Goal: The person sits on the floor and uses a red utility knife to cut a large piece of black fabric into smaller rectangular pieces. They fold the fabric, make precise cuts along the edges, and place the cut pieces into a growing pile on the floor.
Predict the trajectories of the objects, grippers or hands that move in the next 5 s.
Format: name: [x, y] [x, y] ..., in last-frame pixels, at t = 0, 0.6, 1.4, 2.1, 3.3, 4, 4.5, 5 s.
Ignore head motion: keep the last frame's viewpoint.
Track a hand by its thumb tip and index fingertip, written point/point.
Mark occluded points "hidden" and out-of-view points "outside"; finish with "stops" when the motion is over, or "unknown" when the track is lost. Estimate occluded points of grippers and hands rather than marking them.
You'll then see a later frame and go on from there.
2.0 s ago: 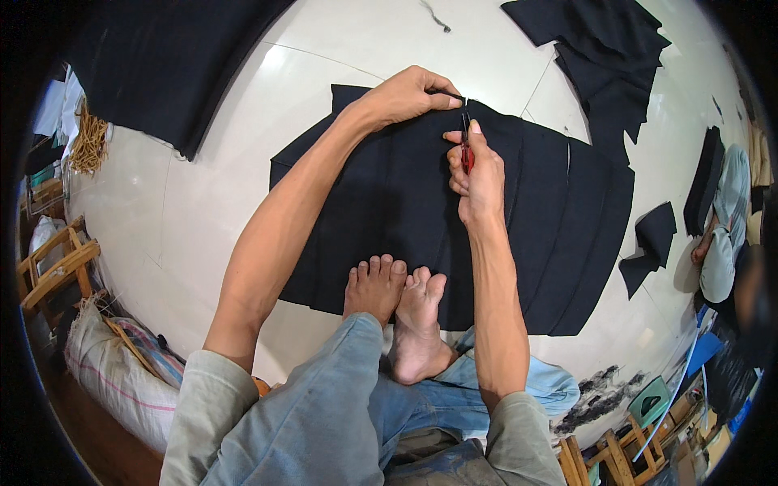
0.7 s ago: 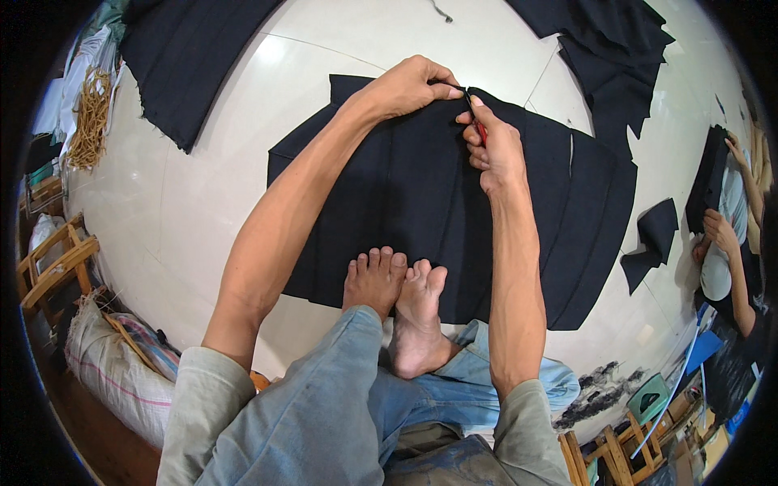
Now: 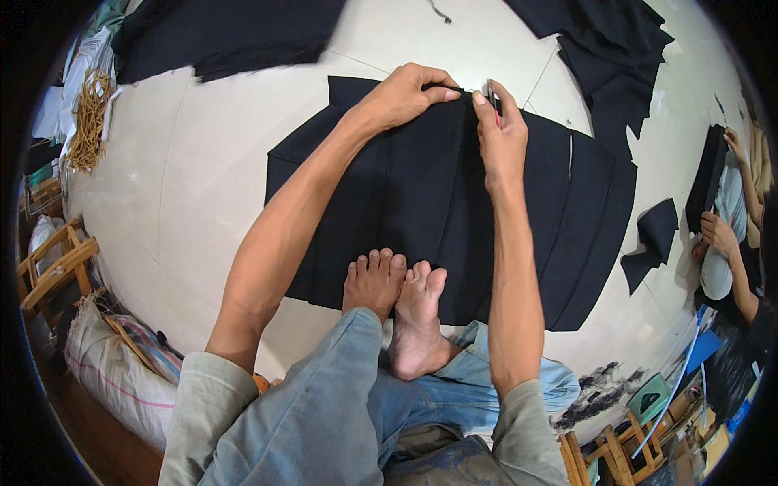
red-handled thread snips: [495, 104] [473, 123] [469, 120] [496, 110] [460, 128] [460, 125] [481, 118] [477, 94]
left hand: [455, 95]/[453, 94] [453, 92]/[455, 95] [452, 94]/[450, 94] [445, 94]/[442, 95] [442, 105]/[443, 102] [442, 107]/[440, 107] [442, 108]/[439, 103] [444, 98]/[443, 103]
right hand: [480, 96]/[472, 103] [486, 108]/[452, 129] [472, 103]/[450, 124] [487, 84]/[471, 106] [468, 110]/[440, 131] [464, 105]/[445, 128] [482, 96]/[465, 117] [460, 94]/[458, 99]

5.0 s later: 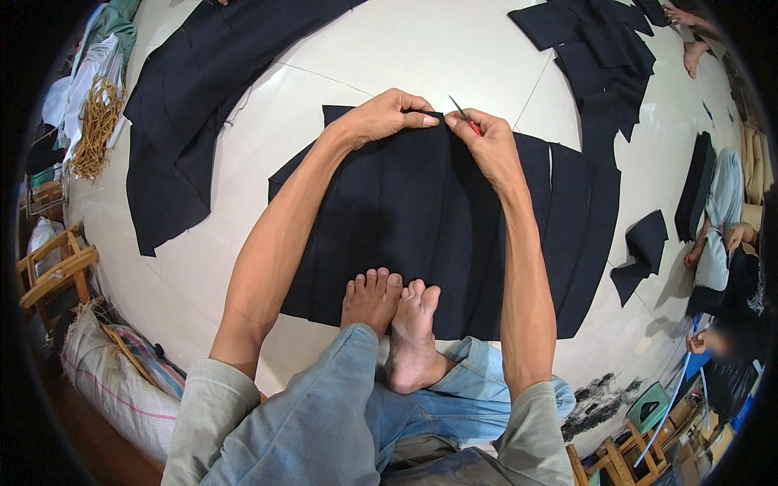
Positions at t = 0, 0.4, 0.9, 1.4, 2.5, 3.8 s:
red-handled thread snips: [468, 120] [492, 105] [466, 115] [470, 122] [469, 129] [466, 121]
right hand: [452, 121]/[450, 125] [477, 106]/[472, 108] [451, 115]/[452, 120] [456, 122]/[452, 125] [455, 129]/[453, 132] [451, 121]/[450, 121]

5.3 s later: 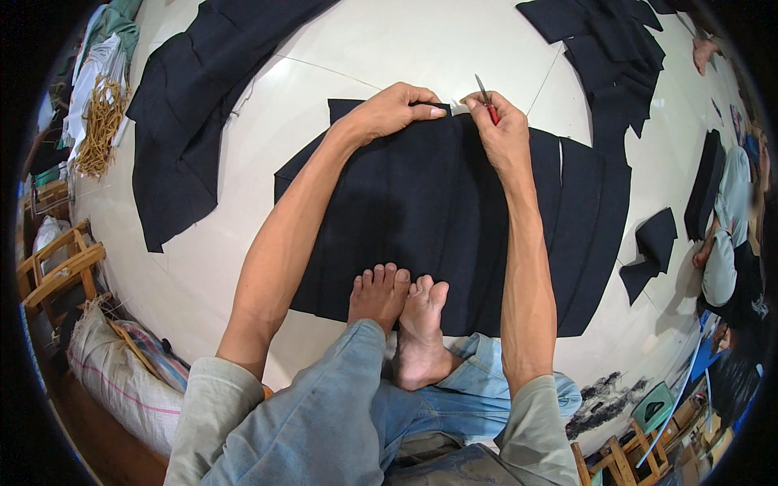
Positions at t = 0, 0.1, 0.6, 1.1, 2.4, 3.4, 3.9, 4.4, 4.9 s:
red-handled thread snips: [487, 104] [485, 105] [476, 112] [474, 116] [525, 105] [428, 103] [421, 117] [415, 102] [413, 97]
large black panelled fabric piece: [451, 220] [451, 220] [451, 220] [449, 220] [447, 219] [429, 216] stops
left hand: [444, 115]/[441, 118] [443, 114]/[440, 118] [444, 114]/[441, 116] [441, 112]/[438, 115] [441, 115]/[436, 113] [380, 111]/[384, 110] [379, 105]/[385, 105] stops
right hand: [468, 103]/[465, 105] [467, 105]/[465, 107] [464, 108]/[460, 109] [459, 118]/[456, 118] [499, 98]/[495, 110] [406, 107]/[415, 115] [405, 103]/[399, 110] [398, 105]/[401, 105] [395, 100]/[398, 98]

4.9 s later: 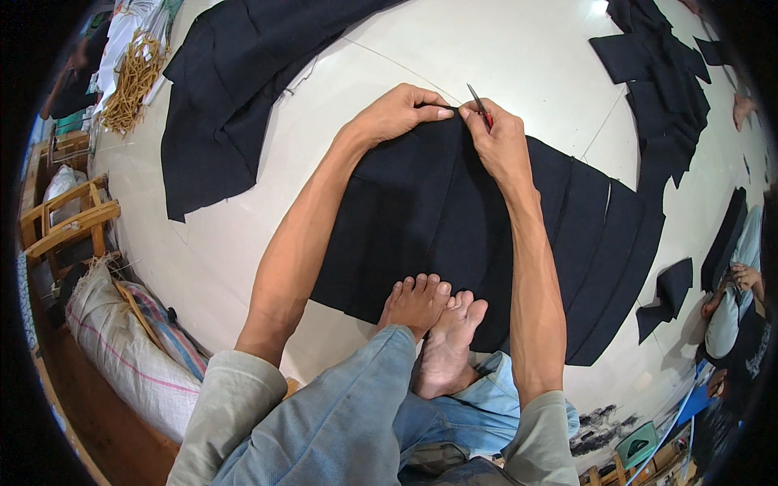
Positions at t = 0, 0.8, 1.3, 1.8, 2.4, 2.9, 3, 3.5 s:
red-handled thread snips: [483, 112] [493, 112] [506, 106] [500, 104] [498, 87] [535, 68] [579, 27] [622, 113]
left hand: [450, 113]/[451, 118] [451, 113]/[451, 116] [450, 113]/[452, 115] [453, 114]/[453, 114] [479, 106]/[472, 105] [482, 118]/[474, 116] [488, 118]/[477, 115] [475, 123]/[474, 116]
right hand: [466, 111]/[466, 109] [476, 105]/[474, 106] [491, 100]/[489, 105] [490, 95]/[485, 107] [488, 84]/[486, 98] [540, 33]/[530, 33] [583, 5]/outside [605, 96]/[609, 106]

